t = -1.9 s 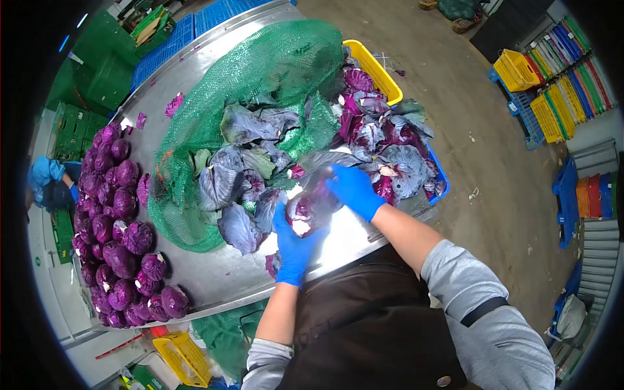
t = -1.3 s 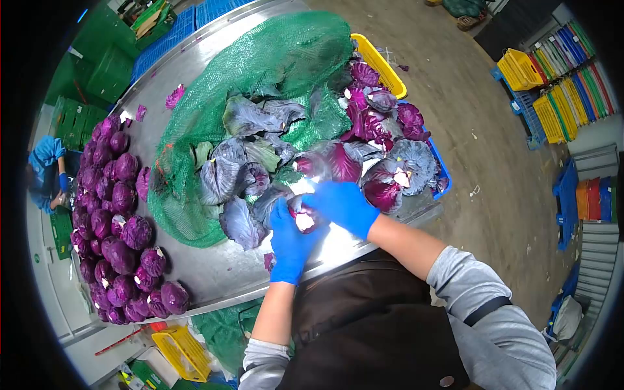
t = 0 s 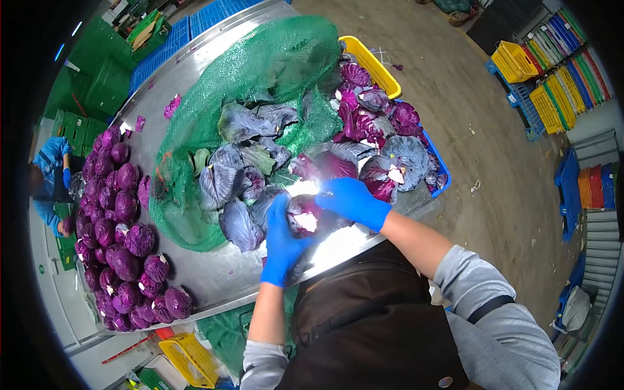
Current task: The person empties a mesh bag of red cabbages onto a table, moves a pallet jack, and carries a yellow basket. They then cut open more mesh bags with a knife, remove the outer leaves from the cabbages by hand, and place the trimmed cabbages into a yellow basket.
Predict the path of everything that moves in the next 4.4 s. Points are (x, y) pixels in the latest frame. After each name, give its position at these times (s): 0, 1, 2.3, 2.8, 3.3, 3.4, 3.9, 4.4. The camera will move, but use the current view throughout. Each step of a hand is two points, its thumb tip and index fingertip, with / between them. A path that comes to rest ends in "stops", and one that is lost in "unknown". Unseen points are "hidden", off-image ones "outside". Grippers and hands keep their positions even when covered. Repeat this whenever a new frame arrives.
red cabbage: (307, 215) (311, 203) (262, 213) (245, 226) (160, 258) (145, 256) (88, 267) (76, 269)
curved knife with wooden handle: hidden hidden (338, 176) (354, 127) (316, 185) (318, 186) (302, 196) (258, 214)
large purple cabbage leaf: hidden hidden (308, 200) (334, 160) (312, 174) stops
left hand: (310, 232)/(285, 197) (334, 221)/(288, 198) (249, 222)/(262, 205) (249, 222)/(275, 200) (185, 245)/(194, 217) (157, 257)/(165, 227) (90, 283)/(88, 266) (73, 290)/(77, 282)
right hand: (316, 212)/(310, 193) (325, 174)/(331, 175) (331, 188)/(322, 186) (354, 137)/(358, 131) (315, 195)/(313, 184) (317, 197)/(316, 185) (299, 207)/(298, 203) (252, 219)/(252, 216)

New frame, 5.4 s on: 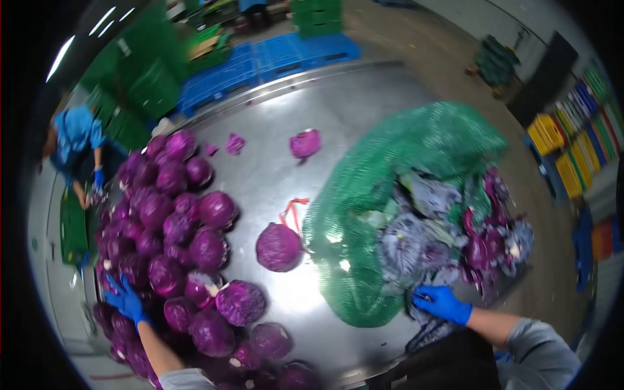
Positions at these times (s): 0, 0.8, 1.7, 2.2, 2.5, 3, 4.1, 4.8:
red cabbage: (129, 272) (123, 341) hidden hidden hidden hidden hidden hidden
curved knife with wooden handle: (421, 295) (431, 313) (562, 244) (576, 240) (577, 245) (578, 230) hidden hidden
green mesh bag: (395, 195) (395, 195) (470, 206) (487, 216) (481, 219) (478, 185) (430, 274) (384, 234)
left hand: (122, 278)/(105, 275) (324, 288)/(273, 275) (520, 287)/(524, 263) (439, 189)/(420, 186) (471, 180)/(460, 179) (521, 99)/(503, 94) unknown
right hand: (417, 302)/(416, 293) (423, 320)/(417, 311) (555, 261)/(545, 251) (570, 251)/(567, 247) (570, 254)/(569, 252) (571, 231)/(570, 228) (526, 278)/(536, 241) (490, 264)/(487, 244)

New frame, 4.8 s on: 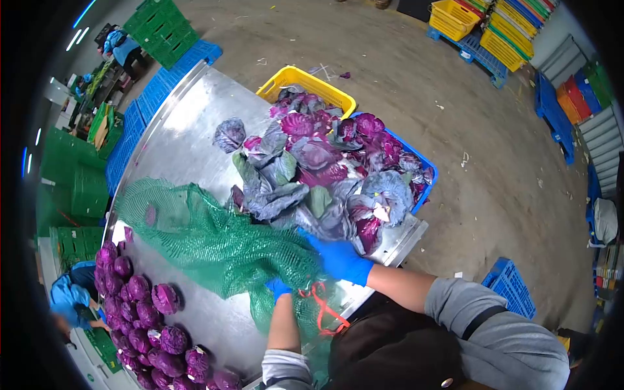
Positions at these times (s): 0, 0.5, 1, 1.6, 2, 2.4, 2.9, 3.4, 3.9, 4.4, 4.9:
curved knife with wooden handle: hidden hidden (410, 162) (343, 206) (244, 267) (277, 204) (322, 163) (350, 140) (400, 167) (421, 192) (409, 208)
green mesh bag: (234, 249) (289, 183) (333, 137) (276, 138) (255, 211) (215, 208) (175, 230) (275, 133) (266, 163) (342, 197) (264, 179)
left hand: (285, 259)/(268, 250) (326, 208)/(312, 197) (333, 167)/(333, 154) (296, 272)/(218, 259) (251, 282)/(241, 259) (164, 267)/(158, 257) (160, 230)/(149, 230) (273, 140)/(252, 121) (257, 213)/(256, 203) (361, 261)/(356, 237) (281, 222)/(279, 211)
right hand: (324, 255)/(306, 234) (381, 195)/(373, 172) (399, 137)/(390, 130) (299, 123)/(279, 118) (237, 305)/(210, 287) (255, 228)/(244, 212) (331, 219)/(331, 220) (340, 146)/(338, 148) (389, 172)/(385, 169) (416, 205)/(411, 199) (411, 217)/(401, 208)

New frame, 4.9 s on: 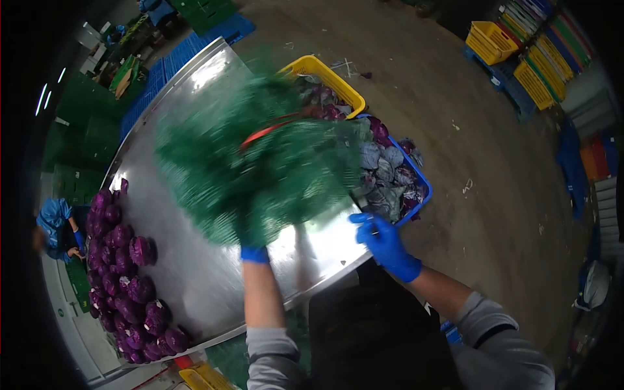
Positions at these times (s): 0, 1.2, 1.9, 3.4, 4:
curved knife with wooden handle: (369, 222) (286, 266) stops
green mesh bag: (255, 161) (267, 340) (289, 353) stops
round purple cabbage leaf: hidden (375, 261) (375, 261) (408, 277) (397, 193)
small purple cabbage leaf: hidden (416, 215) (416, 215) (428, 257) hidden
left hand: (249, 204)/(250, 194) (308, 350)/(301, 340) (383, 281)/(381, 277) (409, 259)/(407, 259) (413, 204)/(394, 197)
right hand: (362, 231)/(355, 220) (357, 341)/(349, 337) (430, 258)/(429, 253) (432, 261)/(433, 259) (432, 195)/(429, 187)

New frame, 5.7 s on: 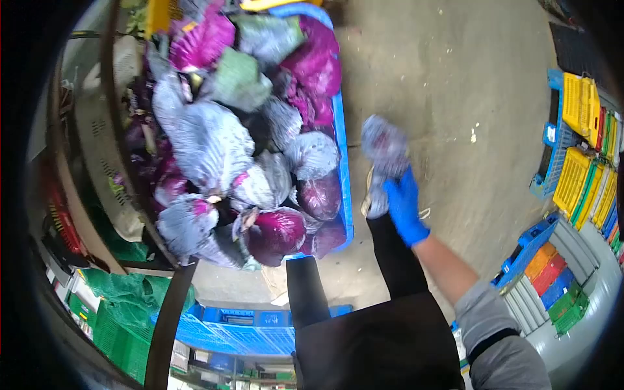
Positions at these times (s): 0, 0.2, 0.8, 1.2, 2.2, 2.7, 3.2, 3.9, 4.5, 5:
grey and purple cabbage leaf: hidden (316, 198) (275, 325) hidden hidden hidden hidden hidden hidden hidden

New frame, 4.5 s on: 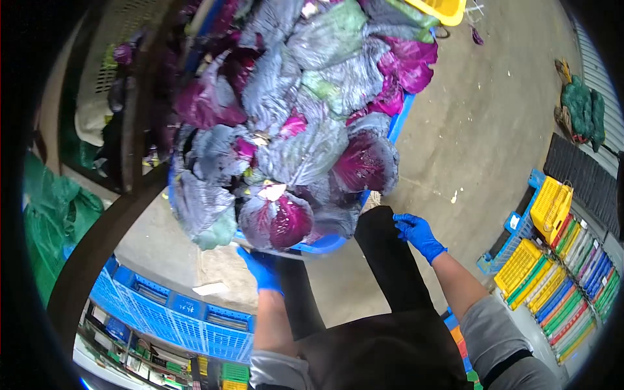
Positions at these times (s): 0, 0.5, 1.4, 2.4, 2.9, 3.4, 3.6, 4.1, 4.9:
blue basket of cabbage leaves: (293, 122) (293, 122) (302, 78) (305, 77) (309, 73) (325, 59) stops
left hand: (242, 244)/(254, 233) (242, 258)/(237, 247) (247, 226)/(256, 216) (253, 219)/(257, 210) (254, 212)/(262, 201) (258, 249)/(271, 243) (339, 275)/(337, 276) (571, 242)/(563, 236) (578, 221)/(574, 220)
right hand: (399, 224)/(395, 219) (409, 110)/(410, 101) (429, 35)/(413, 40) (432, 42)/(433, 43) (444, 31)/(433, 32) (440, 170)/(427, 170) (436, 297)/(435, 283) (536, 272)/(537, 264) (559, 249)/(558, 247)

